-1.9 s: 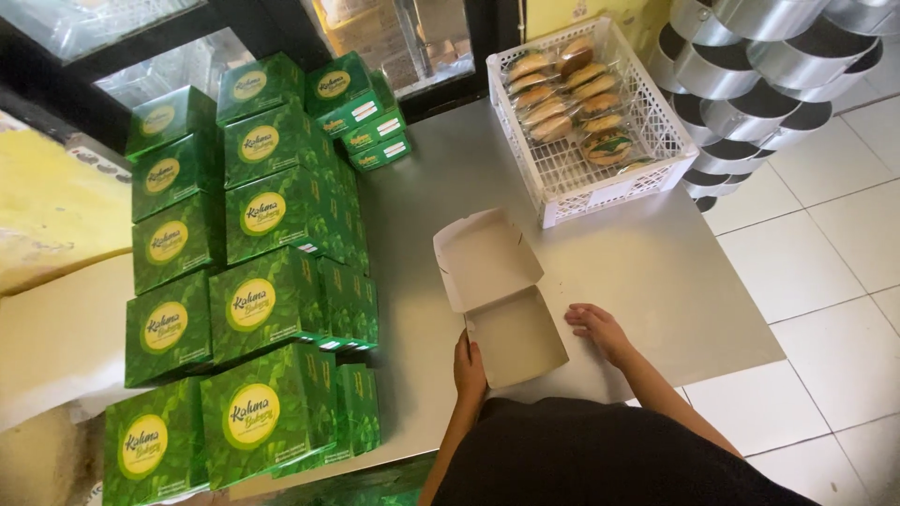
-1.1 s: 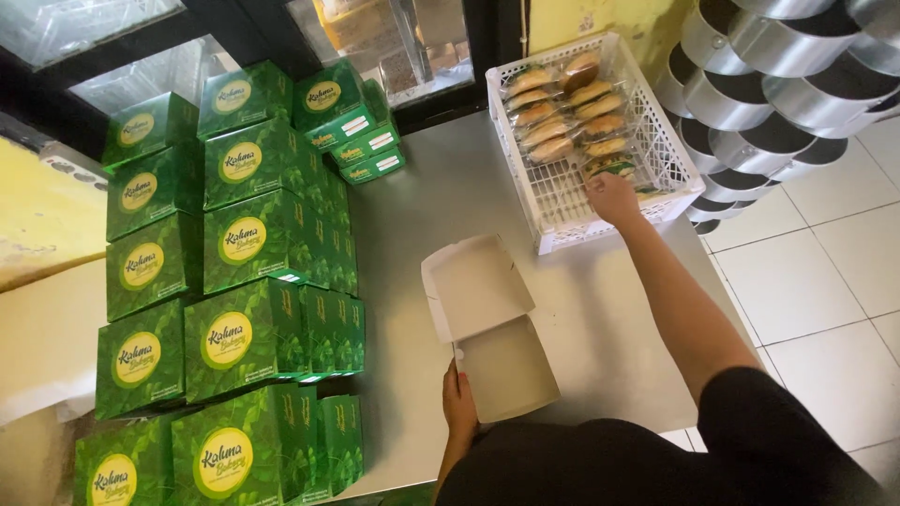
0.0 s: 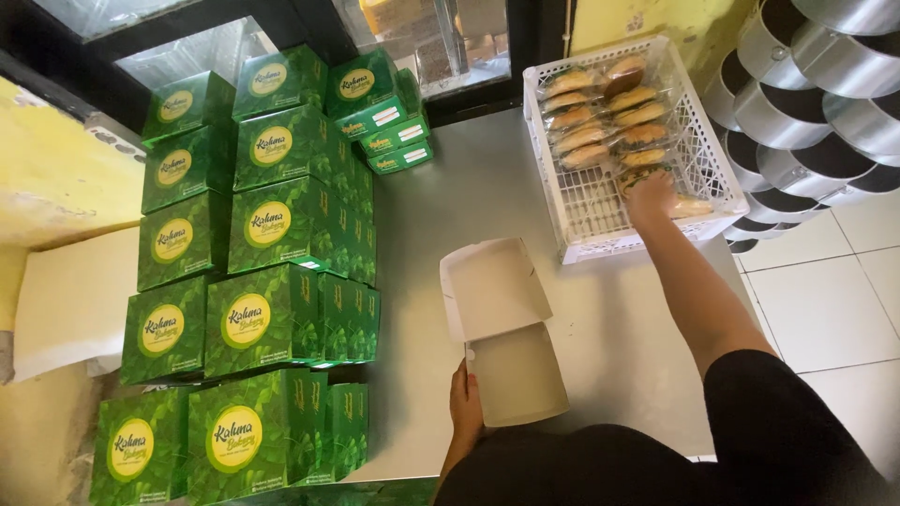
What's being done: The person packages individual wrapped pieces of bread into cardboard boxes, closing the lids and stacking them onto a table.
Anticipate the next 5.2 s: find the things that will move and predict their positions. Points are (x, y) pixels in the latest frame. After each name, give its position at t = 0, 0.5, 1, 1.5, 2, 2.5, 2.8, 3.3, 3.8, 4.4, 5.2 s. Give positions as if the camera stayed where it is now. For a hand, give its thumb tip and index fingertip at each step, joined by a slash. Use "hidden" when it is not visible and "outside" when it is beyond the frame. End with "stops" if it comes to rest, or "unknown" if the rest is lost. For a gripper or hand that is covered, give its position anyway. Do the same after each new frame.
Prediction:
wrapped bread with green label: (685, 207) (688, 208) (659, 209) (627, 228) (567, 283) (520, 376) (518, 387) (517, 385) (516, 389) stops
left hand: (471, 374)/(467, 357) (470, 374)/(467, 357) (470, 374)/(467, 356) (476, 376)/(472, 357) (477, 379)/(474, 359) (479, 375)/(474, 356) (479, 376)/(474, 357) (477, 375)/(473, 358) (477, 373)/(472, 356) (477, 375)/(474, 356) (460, 346)/(455, 332)
right hand: (640, 188)/(655, 179) (664, 197)/(666, 199) (672, 195)/(674, 198) (646, 205)/(660, 202) (601, 253)/(599, 242) (537, 335)/(532, 332) (529, 349)/(527, 347) (533, 358)/(535, 335) (526, 355)/(522, 331) (544, 311)/(555, 292) (552, 324)/(555, 307)

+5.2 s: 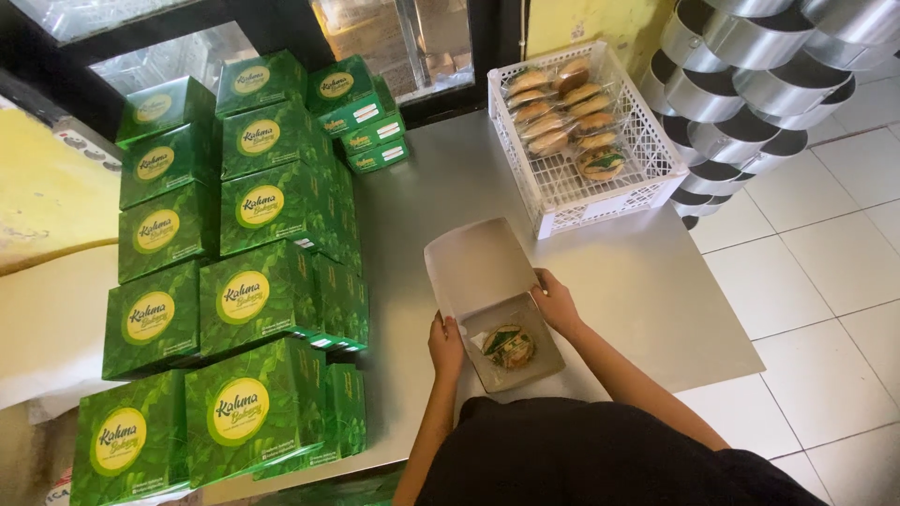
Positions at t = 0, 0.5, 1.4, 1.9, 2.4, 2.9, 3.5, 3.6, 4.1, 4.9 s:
green cardboard bakery box with hinged lid: (496, 313) (497, 318) (506, 348) (507, 352) (505, 351) (506, 349) (509, 345) (510, 344) (513, 344) (505, 336)
left hand: (450, 316)/(443, 307) (451, 322)/(444, 309) (463, 345)/(453, 321) (461, 349)/(456, 330) (447, 348)/(445, 336) (488, 346)/(465, 331) (475, 341)/(470, 334) (477, 342)/(467, 333) (483, 341)/(478, 333) (484, 347)/(460, 329)
right hand: (531, 284)/(533, 270) (531, 288)/(533, 274) (541, 325)/(532, 299) (541, 337)/(537, 311) (549, 313)/(546, 305) (522, 337)/(530, 306) (535, 321)/(533, 298) (535, 324)/(533, 300) (536, 326)/(532, 305) (531, 336)/(527, 319)

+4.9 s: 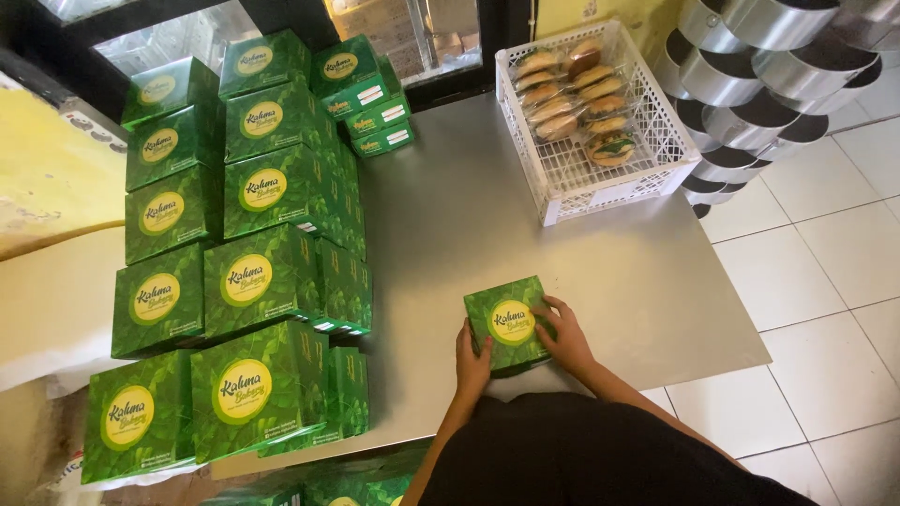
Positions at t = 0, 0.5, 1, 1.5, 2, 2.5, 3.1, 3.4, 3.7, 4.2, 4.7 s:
green cardboard bakery box with hinged lid: (510, 326) (510, 328) (508, 327) (498, 343) (471, 383) (450, 400) outside outside outside outside outside
left hand: (489, 337)/(466, 318) (485, 339)/(463, 321) (478, 341)/(460, 334) (471, 362)/(460, 367) (458, 415)/(448, 418) (467, 437)/(443, 434) outside outside outside outside outside
right hand: (537, 327)/(533, 309) (539, 323)/(549, 294) (533, 325)/(546, 315) (530, 334)/(530, 325) (505, 355)/(500, 344) (479, 360)/(476, 354) (444, 449)/(435, 443) (441, 448)/(434, 445) (441, 449)/(435, 446) (440, 452)/(437, 448) (451, 440)/(449, 437)

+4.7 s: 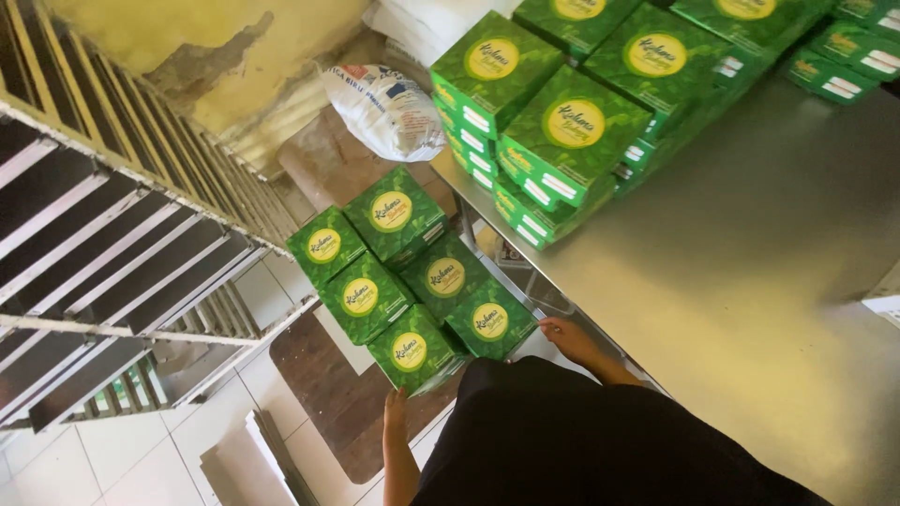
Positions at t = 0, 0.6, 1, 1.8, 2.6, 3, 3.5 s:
left hand: (403, 378)/(399, 377) (415, 357)/(388, 357) (536, 318)/(528, 291) (618, 324)/(623, 296) (614, 319)/(630, 299) (664, 264)/(683, 257) (702, 178)/(705, 172)
right hand: (541, 329)/(538, 326) (600, 328)/(594, 319) (639, 349)/(632, 337) (710, 396)/(710, 380) (725, 387)/(744, 369) (719, 392)/(743, 373) (718, 393)/(745, 374)

